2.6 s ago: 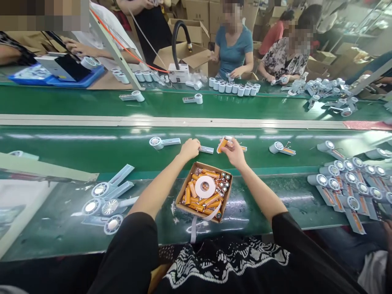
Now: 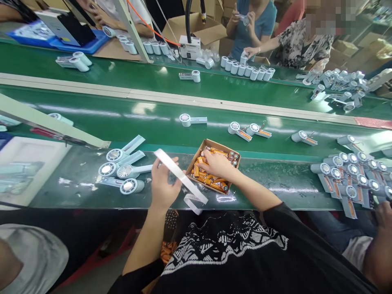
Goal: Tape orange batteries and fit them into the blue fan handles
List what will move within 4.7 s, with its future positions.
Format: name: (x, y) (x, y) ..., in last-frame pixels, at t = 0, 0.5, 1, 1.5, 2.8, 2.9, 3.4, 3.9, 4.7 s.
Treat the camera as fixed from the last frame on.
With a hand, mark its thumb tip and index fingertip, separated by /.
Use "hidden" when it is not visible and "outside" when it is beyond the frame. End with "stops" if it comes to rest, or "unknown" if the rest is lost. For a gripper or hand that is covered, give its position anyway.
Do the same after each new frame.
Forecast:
white tape roll: (167, 161) (191, 165) (203, 167) (208, 161) (214, 157) (214, 157) (214, 157) (214, 158) (176, 150)
light blue fan body: (191, 120) (191, 120) (191, 120) (191, 120) (214, 125) (215, 125) (218, 124) (217, 125) (245, 125)
orange battery: hidden (220, 152) (218, 161) (226, 152) (245, 118) (237, 117) hidden hidden (239, 128)
left hand: (182, 175)/(179, 162) (186, 177)/(197, 167) (196, 173)/(207, 171) (207, 168)/(213, 161) (210, 129)/(211, 129) (210, 128)/(211, 128) (215, 122)/(215, 124) (215, 152)/(216, 151) (184, 161)/(182, 154)
right hand: (198, 165)/(203, 159) (214, 154)/(213, 147) (213, 165)/(211, 166) (224, 152)/(223, 147) (240, 127)/(242, 122) (232, 124)/(234, 118) (223, 128)/(220, 124) (220, 129)/(219, 129) (223, 214)/(227, 211)

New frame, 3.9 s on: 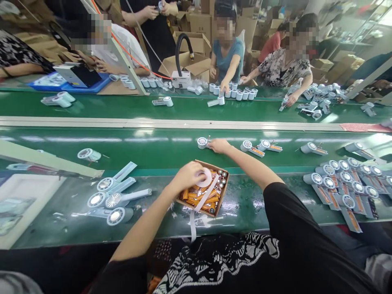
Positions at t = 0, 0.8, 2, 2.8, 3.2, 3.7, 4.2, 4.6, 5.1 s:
white tape roll: (203, 176) (163, 173) (189, 189) (195, 190) (202, 183) stops
light blue fan body: (206, 144) (225, 142) stops
light blue fan body: (114, 179) (114, 179) (114, 179) (114, 179) (114, 179) (114, 179) (117, 174) (197, 150) (202, 149)
orange battery: hidden hidden (200, 178) (197, 187) (211, 172) (228, 154) (254, 168) (230, 151) (209, 140)
left hand: (205, 171)/(205, 169) (171, 183)/(169, 177) (183, 198)/(192, 193) (191, 199)/(199, 193) (209, 189)/(207, 182) (207, 194)/(207, 184) (125, 175)/(122, 177) (192, 153)/(195, 154) (199, 152)/(201, 151)
right hand: (210, 147)/(210, 147) (210, 239)/(217, 235) (204, 180)/(211, 171) (203, 187)/(213, 191) (211, 173)/(214, 166) (230, 154)/(238, 145) (254, 171)/(262, 164) (231, 154)/(237, 148) (209, 144)/(208, 140)

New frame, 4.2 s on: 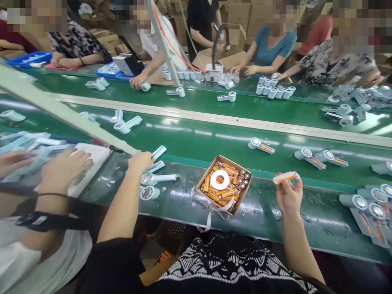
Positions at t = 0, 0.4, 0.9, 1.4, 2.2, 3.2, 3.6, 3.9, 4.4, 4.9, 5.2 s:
white tape roll: (220, 180) (220, 180) (220, 180) (220, 180) (220, 180) (204, 180) (210, 186) (210, 185) (214, 184) (230, 185) (220, 176)
light blue fan body: (151, 158) (221, 147) (226, 146) (230, 147) (230, 147) (233, 158) stops
orange battery: (285, 177) (260, 156) (236, 140) hidden hidden (264, 153) stops
orange battery: hidden hidden hidden hidden hidden hidden (232, 169) (231, 177) (230, 181) (250, 168) (274, 154)
left hand: (157, 159)/(153, 161) (216, 149)/(217, 150) (222, 149)/(223, 148) (227, 150)/(227, 149) (227, 162)/(227, 160) (202, 191)/(207, 186) (206, 195)/(215, 190) (206, 193)/(216, 188) (211, 191)/(220, 187) (237, 198)/(239, 189) (220, 182)/(220, 175)
right hand: (282, 180)/(291, 174) (259, 158)/(265, 151) (234, 142)/(233, 139) (234, 150)/(231, 147) (233, 151)/(231, 150) (223, 174)/(225, 172) (224, 175)/(223, 165) (220, 187)/(224, 174) (226, 187)/(226, 185) (252, 167)/(258, 162) (271, 159)/(284, 148)

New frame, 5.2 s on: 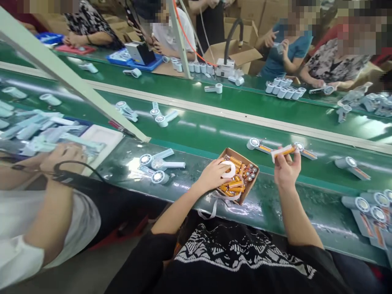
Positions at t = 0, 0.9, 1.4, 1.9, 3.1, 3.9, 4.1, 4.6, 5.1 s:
light blue fan body: (154, 157) (163, 150) (231, 145) (234, 144) (244, 147) (248, 147) (248, 147) (252, 147) (255, 147)
orange battery: (284, 151) (292, 177) (279, 170) (262, 143) (257, 146) hidden hidden hidden hidden
left hand: (227, 175)/(228, 167) (165, 148)/(160, 150) (230, 145)/(227, 145) (227, 149)/(229, 148) (238, 149)/(239, 150) (249, 141)/(247, 142) (250, 142)/(248, 142) (254, 145)/(251, 142) (258, 146)/(255, 143)
right hand: (282, 155)/(295, 146) (286, 178)/(295, 175) (273, 172)/(282, 167) (258, 146)/(265, 141) (251, 148)/(257, 148) (252, 151)/(249, 149) (250, 152)/(247, 148) (255, 152)/(252, 150) (256, 154)/(256, 150)

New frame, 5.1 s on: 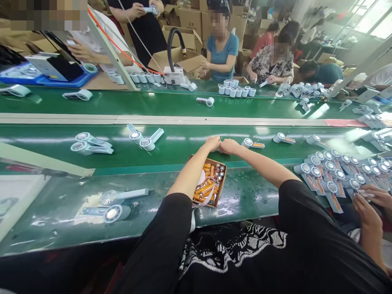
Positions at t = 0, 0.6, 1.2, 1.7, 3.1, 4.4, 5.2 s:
white tape roll: (201, 177) (201, 177) (201, 177) (201, 177) (157, 190) (188, 191) (199, 177)
light blue fan body: (219, 145) (224, 148) (228, 148) (228, 146) (259, 144) stops
orange battery: hidden hidden hidden hidden hidden (196, 184) (249, 143)
left hand: (223, 144)/(220, 142) (224, 143)/(223, 143) (229, 144)/(226, 143) (222, 150)/(221, 147) (164, 200)/(163, 194) (183, 200)/(193, 191) (206, 187)/(204, 181)
right hand: (222, 152)/(221, 148) (226, 151)/(225, 149) (231, 152)/(231, 152) (232, 151)/(231, 151) (191, 178)/(190, 175) (200, 192)/(204, 185) (243, 145)/(248, 140)

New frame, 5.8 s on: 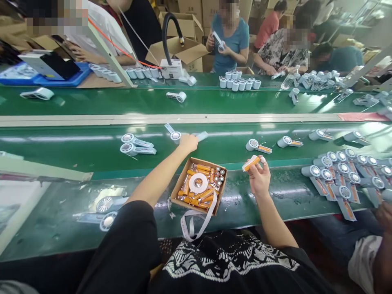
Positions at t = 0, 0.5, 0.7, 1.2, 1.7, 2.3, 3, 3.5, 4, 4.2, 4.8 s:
white tape roll: (198, 183) (198, 183) (198, 183) (198, 183) (200, 181) (162, 183) (173, 192) (185, 192) (213, 194) (198, 175) (193, 183)
light blue fan body: (197, 139) (205, 144) (206, 143) (208, 141) (207, 143) (199, 154) stops
light blue fan body: (174, 134) (174, 134) (174, 134) (174, 134) (174, 134) (174, 134) (174, 134) (174, 134) (174, 134) (174, 134) (208, 139)
orange battery: (252, 164) (217, 136) (214, 138) hidden hidden (206, 155) stops
orange battery: hidden hidden hidden hidden hidden hidden (191, 176) (193, 185) (250, 138) (252, 162) (257, 163)
left hand: (200, 145)/(196, 143) (200, 149)/(202, 148) (203, 147)/(204, 147) (207, 139)/(208, 140) (202, 187)/(202, 181) (166, 200)/(163, 190) (158, 213)/(174, 198) (177, 205)/(188, 196) (212, 206)/(214, 198) (204, 174)/(205, 168) (198, 147)/(208, 140)
right hand: (249, 164)/(256, 156) (214, 142)/(213, 135) (213, 142)/(211, 137) (212, 146)/(208, 143) (213, 144)/(213, 145) (193, 243)/(199, 241) (189, 184)/(185, 178) (190, 193)/(188, 185) (241, 143)/(249, 139) (249, 163)/(258, 154) (255, 163)/(261, 158)

